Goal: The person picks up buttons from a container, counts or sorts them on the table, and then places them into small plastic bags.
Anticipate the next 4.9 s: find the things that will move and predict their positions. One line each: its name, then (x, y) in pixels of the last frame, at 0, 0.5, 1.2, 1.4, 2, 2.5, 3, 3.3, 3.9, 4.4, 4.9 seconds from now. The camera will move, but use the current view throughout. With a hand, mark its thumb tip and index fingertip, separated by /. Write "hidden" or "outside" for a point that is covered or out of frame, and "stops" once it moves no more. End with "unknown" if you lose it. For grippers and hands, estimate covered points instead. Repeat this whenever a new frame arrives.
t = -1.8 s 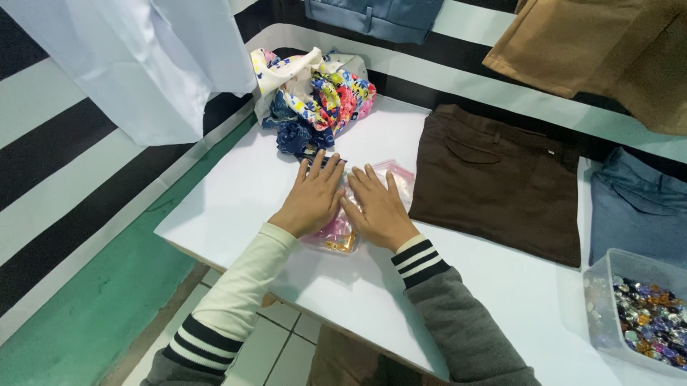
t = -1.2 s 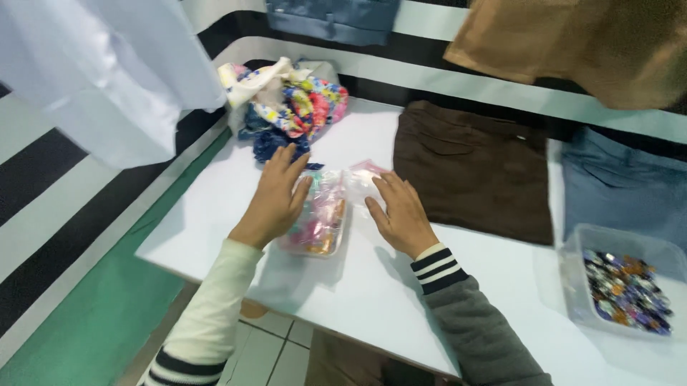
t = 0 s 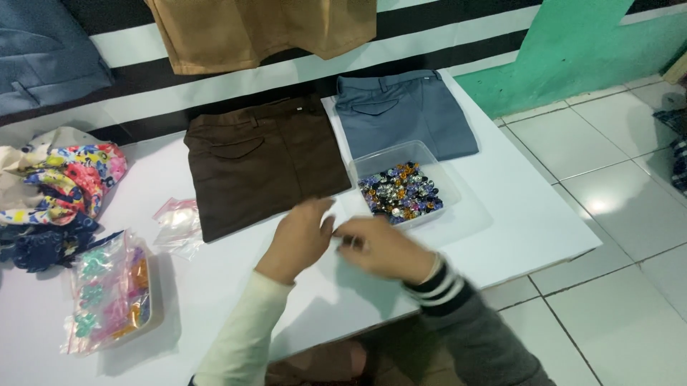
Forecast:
left hand: (330, 217)/(329, 206) (367, 158)/(375, 152) (367, 163)/(371, 156) (370, 171)/(372, 161) (379, 184)/(377, 190) (377, 183)/(376, 188) (391, 175)/(391, 177) (400, 163)/(398, 171) (397, 189)/(397, 187) (386, 172)/(391, 170) (393, 186)/(397, 184)
right hand: (342, 250)/(334, 243) (373, 202)/(376, 195) (387, 196)/(386, 186) (397, 172)/(392, 171) (409, 186)/(401, 179) (410, 181)/(399, 177) (404, 163)/(394, 153) (408, 169)/(398, 145) (419, 184)/(416, 181) (410, 162)/(406, 156) (415, 163)/(412, 157)

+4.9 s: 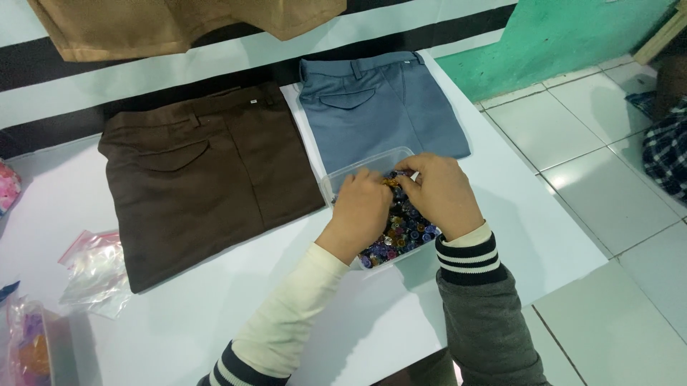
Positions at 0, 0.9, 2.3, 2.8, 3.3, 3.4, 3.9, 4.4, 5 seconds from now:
purple button: hidden hidden (201, 280) (222, 272) (229, 271) stops
purple button: hidden (384, 173) (267, 258) (242, 261) stops
left hand: (375, 206)/(379, 202) (375, 180)/(381, 180) (204, 292)/(203, 280) (219, 284)/(222, 273) (226, 285)/(218, 266) (223, 283)/(213, 265) (347, 235)/(349, 223) (364, 205)/(370, 197) (367, 190)/(372, 188)
right hand: (401, 179)/(397, 171) (390, 176)/(382, 160) (249, 280)/(241, 279) (232, 278)/(227, 273) (245, 278)/(233, 260) (240, 279)/(229, 260) (394, 208)/(388, 197) (394, 189)/(388, 186) (396, 183)/(386, 172)

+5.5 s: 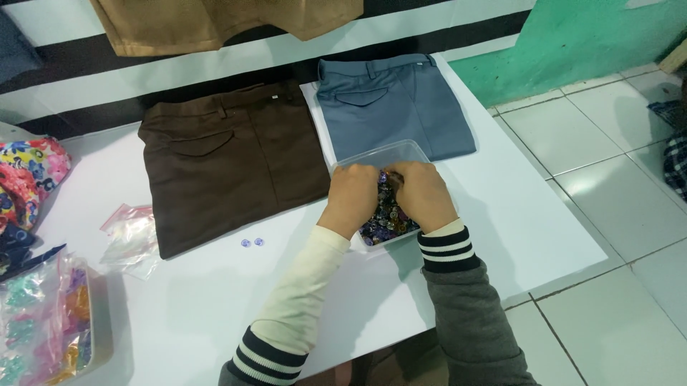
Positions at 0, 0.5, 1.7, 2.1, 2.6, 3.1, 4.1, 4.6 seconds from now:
left hand: (365, 184)/(368, 190) (380, 174)/(382, 168) (245, 262)/(244, 253) (246, 265)/(246, 257) (237, 259)/(231, 272) (325, 218)/(332, 204) (357, 185)/(359, 187) (372, 176)/(374, 177)
right hand: (399, 180)/(386, 170) (397, 164)/(386, 158) (265, 259)/(257, 256) (254, 260)/(250, 255) (250, 252)/(274, 259) (402, 167)/(410, 144) (389, 187)/(373, 169) (399, 172)/(385, 161)

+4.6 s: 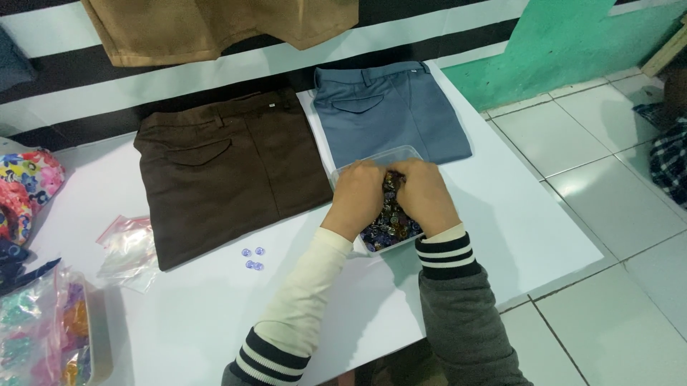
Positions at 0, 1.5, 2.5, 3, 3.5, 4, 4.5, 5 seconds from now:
purple button: hidden hidden (407, 146) (410, 176) (403, 169) (391, 157) (269, 268) (270, 272)
left hand: (373, 183)/(376, 184) (381, 200)/(384, 203) (374, 194)/(374, 183) (389, 195)/(388, 195) (384, 183)/(391, 176) (274, 237)/(280, 224) (247, 288)/(244, 282) (250, 291)/(242, 279)
right hand: (400, 178)/(386, 168) (417, 187)/(407, 187) (409, 152)/(405, 143) (417, 180)/(413, 172) (412, 173)/(409, 167) (391, 163)/(387, 157) (262, 277)/(261, 268) (264, 283)/(261, 269)

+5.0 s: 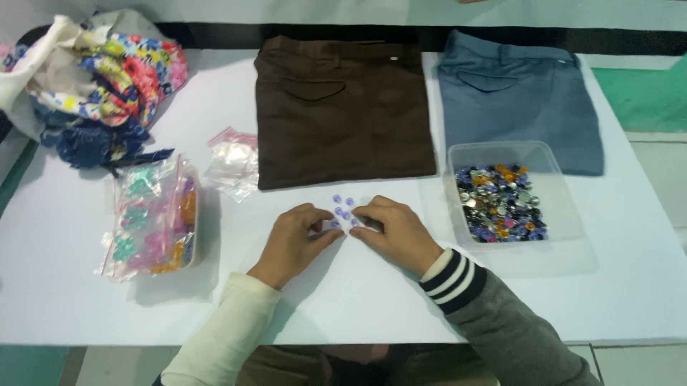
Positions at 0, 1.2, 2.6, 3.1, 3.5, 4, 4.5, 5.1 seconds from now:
left hand: (337, 233)/(331, 219) (498, 177)/(501, 174) (474, 174)/(470, 178) (473, 169)/(469, 177) (480, 162)/(475, 170) (469, 170)/(467, 177) (476, 170)/(476, 172) (490, 171)/(490, 170)
right hand: (354, 230)/(352, 216) (559, 164)/(547, 160) (519, 183)/(506, 165) (522, 185)/(509, 166) (518, 187)/(510, 186) (511, 191)/(501, 187) (514, 168)/(507, 164) (516, 160)/(508, 155)

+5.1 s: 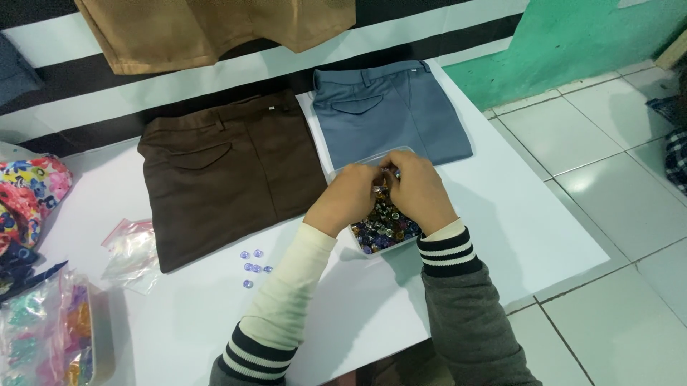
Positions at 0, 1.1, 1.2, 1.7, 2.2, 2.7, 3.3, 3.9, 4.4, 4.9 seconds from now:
purple button: hidden (275, 249) (260, 267) (263, 287) (258, 299) stops
small clear zip bag: (131, 250) (131, 250) (131, 250) (131, 250) (131, 250) (131, 250) (120, 247) (222, 219) (233, 204) (240, 210)
left hand: (372, 188)/(374, 186) (261, 260)/(259, 251) (242, 279)/(241, 270) (250, 302)/(248, 295) (240, 300)/(236, 291) (143, 261)/(123, 237) (118, 238)/(115, 235) (195, 226)/(184, 216) (234, 237)/(234, 234) (242, 238)/(241, 225)
right hand: (387, 172)/(381, 170) (269, 255)/(263, 248) (258, 273)/(247, 272) (257, 295)/(260, 289) (258, 286)/(252, 280) (269, 262)/(267, 256) (270, 263)/(267, 261) (249, 218)/(249, 222) (243, 220)/(243, 222) (236, 221)/(235, 228)

